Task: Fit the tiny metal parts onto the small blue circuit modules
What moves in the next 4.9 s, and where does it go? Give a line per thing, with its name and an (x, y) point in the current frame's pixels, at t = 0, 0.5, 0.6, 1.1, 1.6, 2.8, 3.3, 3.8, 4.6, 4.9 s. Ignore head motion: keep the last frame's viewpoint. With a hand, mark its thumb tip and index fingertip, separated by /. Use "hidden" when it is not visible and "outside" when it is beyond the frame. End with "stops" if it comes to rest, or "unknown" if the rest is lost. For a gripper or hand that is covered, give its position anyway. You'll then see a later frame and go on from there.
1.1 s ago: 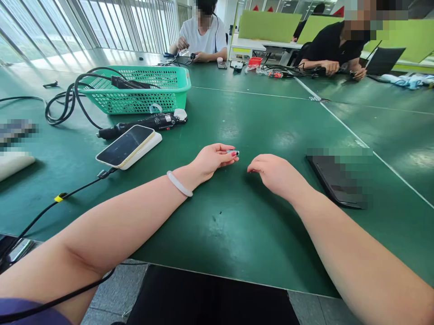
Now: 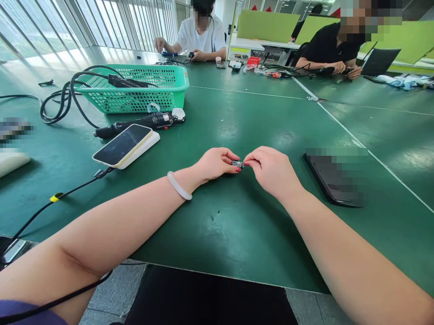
small blue circuit module: (237, 163) (237, 164) (237, 164) (238, 162) (237, 162) (237, 161) (238, 161) (237, 160) (230, 164) (227, 165)
left hand: (240, 171)/(239, 162) (241, 173)/(239, 162) (241, 173)/(239, 162) (242, 169)/(238, 160) (240, 170)/(239, 160) (153, 144)/(126, 132) (149, 148)/(126, 138) unknown
right hand: (250, 159)/(245, 167) (246, 160)/(242, 168) (246, 161)/(241, 167) (245, 167)/(241, 163) (242, 166)/(240, 165) (241, 165)/(241, 164) (241, 165)/(241, 163) (242, 165)/(242, 164) (236, 168)/(234, 167) (230, 170)/(229, 170)

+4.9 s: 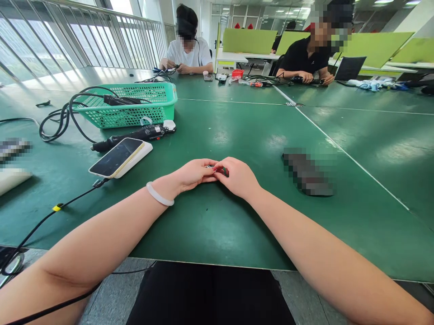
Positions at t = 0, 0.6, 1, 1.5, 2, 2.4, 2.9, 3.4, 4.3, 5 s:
small blue circuit module: (212, 168) (181, 173) (159, 176) (131, 180) (139, 183) (138, 177) (178, 169) (216, 161) (219, 167) (220, 166)
left hand: (221, 170)/(224, 167) (154, 173)/(157, 172) (131, 181)/(141, 172) (139, 183)/(136, 179) (149, 185)/(150, 176) (146, 178)/(152, 168) (204, 164)/(208, 159) (214, 156)/(222, 156) (218, 159)/(223, 162) (217, 167)/(224, 164)
right hand: (216, 172)/(215, 172) (222, 170)/(223, 164) (223, 170)/(223, 164) (223, 169)/(224, 163) (224, 168)/(224, 163) (226, 168)/(224, 163) (227, 167)/(224, 163) (231, 173)/(225, 172) (222, 165)/(224, 168) (230, 161)/(230, 165)

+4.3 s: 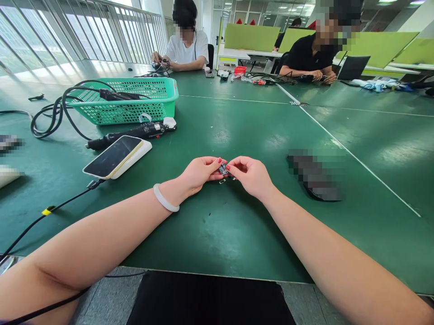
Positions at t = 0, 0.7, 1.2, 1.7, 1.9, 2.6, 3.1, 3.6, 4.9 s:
small blue circuit module: (222, 169) (224, 168) (225, 167) (222, 162) (223, 163) (222, 166) (214, 160) (221, 167) (220, 162)
tiny dark metal part: (229, 177) (229, 177) (229, 177) hidden hidden hidden (230, 175) (226, 168) (226, 164)
left hand: (222, 160)/(227, 164) (221, 168)/(227, 166) (226, 167)/(231, 162) (229, 168)/(229, 156) (229, 169)/(229, 156) (224, 172)/(229, 157) (218, 166)/(221, 157) (224, 169)/(224, 163) (225, 168)/(219, 160)
right hand: (226, 167)/(228, 170) (234, 162)/(235, 166) (229, 164)/(232, 170) (226, 165)/(227, 167) (228, 164)/(228, 167) (228, 166)/(228, 170) (229, 171)/(230, 173) (233, 165)/(228, 170) (229, 165)/(229, 169)

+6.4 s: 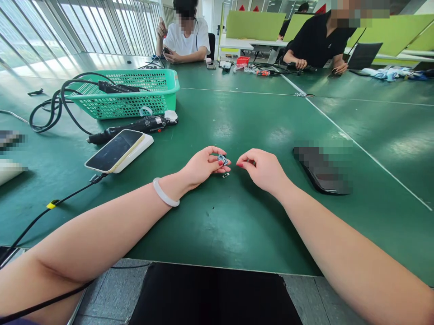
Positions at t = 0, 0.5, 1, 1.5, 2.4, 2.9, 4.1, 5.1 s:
small blue circuit module: (222, 160) (230, 168) (211, 149) (215, 152) (223, 159) (225, 161) (221, 155) (221, 157)
tiny rectangular metal clip: (226, 175) (226, 175) (226, 175) (226, 175) (226, 175) hidden (229, 173) (235, 170)
tiny copper-coloured metal part: (219, 170) (219, 170) (219, 170) (220, 170) (226, 161) hidden hidden hidden
left hand: (227, 162)/(225, 155) (233, 168)/(232, 163) (211, 150)/(212, 144) (215, 154)/(216, 147) (226, 162)/(227, 157) (228, 164)/(229, 159) (219, 157)/(220, 151) (223, 160)/(225, 152)
right hand: (243, 163)/(238, 168) (237, 160)/(227, 165) (231, 164)/(227, 163) (221, 168)/(219, 172) (234, 160)/(225, 163) (230, 162)/(227, 161) (234, 170)/(229, 174) (241, 171)/(233, 170)

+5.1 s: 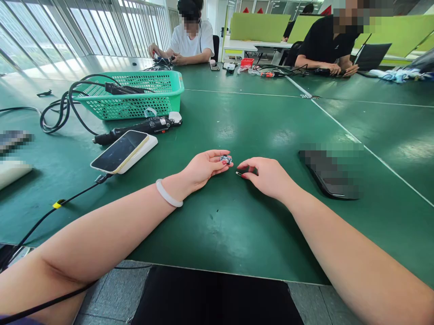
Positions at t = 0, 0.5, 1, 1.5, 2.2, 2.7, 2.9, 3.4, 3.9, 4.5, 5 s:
small blue circuit module: (226, 159) (229, 163) (231, 167) (231, 168) (231, 166) (231, 162) (229, 163) (181, 172) (150, 177) hidden hidden
tiny rectangular metal clip: (239, 172) (237, 173) (238, 166) hidden hidden hidden hidden hidden (157, 177) (157, 177) hidden
left hand: (227, 162)/(230, 154) (229, 171)/(229, 159) (232, 174)/(232, 163) (233, 175)/(234, 165) (232, 172)/(232, 155) (233, 163)/(234, 156) (229, 160)/(232, 156) (186, 170)/(186, 166) (154, 180)/(155, 175) (149, 178)/(151, 171) (166, 174)/(165, 168)
right hand: (245, 174)/(237, 172) (243, 172)/(241, 177) (247, 162)/(242, 168) (241, 164)/(235, 169) (238, 168)/(234, 166) (234, 166)/(233, 164) (231, 165)/(230, 164) (240, 162)/(242, 156) (243, 159)/(242, 152) (243, 160)/(241, 153) (242, 162)/(239, 156)

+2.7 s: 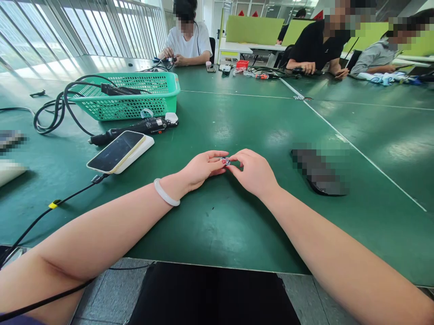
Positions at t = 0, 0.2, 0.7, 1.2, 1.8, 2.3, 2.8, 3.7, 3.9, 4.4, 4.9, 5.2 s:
small blue circuit module: (226, 162) (224, 162) (177, 172) (146, 176) hidden hidden (140, 174) (216, 157) (216, 149) (221, 153) (227, 158) (227, 158)
left hand: (227, 162)/(229, 155) (224, 160)/(227, 155) (182, 169)/(182, 166) (151, 179)/(151, 175) (146, 177)/(147, 170) (162, 173)/(162, 168) (142, 173)/(149, 168) (219, 160)/(225, 152) (224, 149)/(227, 144) (225, 154)/(228, 148) (232, 162)/(232, 154) (234, 161)/(233, 156)
right hand: (229, 165)/(228, 163) (226, 164)/(225, 164) (234, 161)/(237, 156) (237, 159)/(236, 152) (237, 159)/(235, 153) (236, 161)/(234, 155) (236, 162)/(233, 156) (236, 162)/(231, 160) (238, 165)/(230, 162) (235, 165)/(232, 169) (236, 159)/(232, 159) (235, 157)/(230, 159)

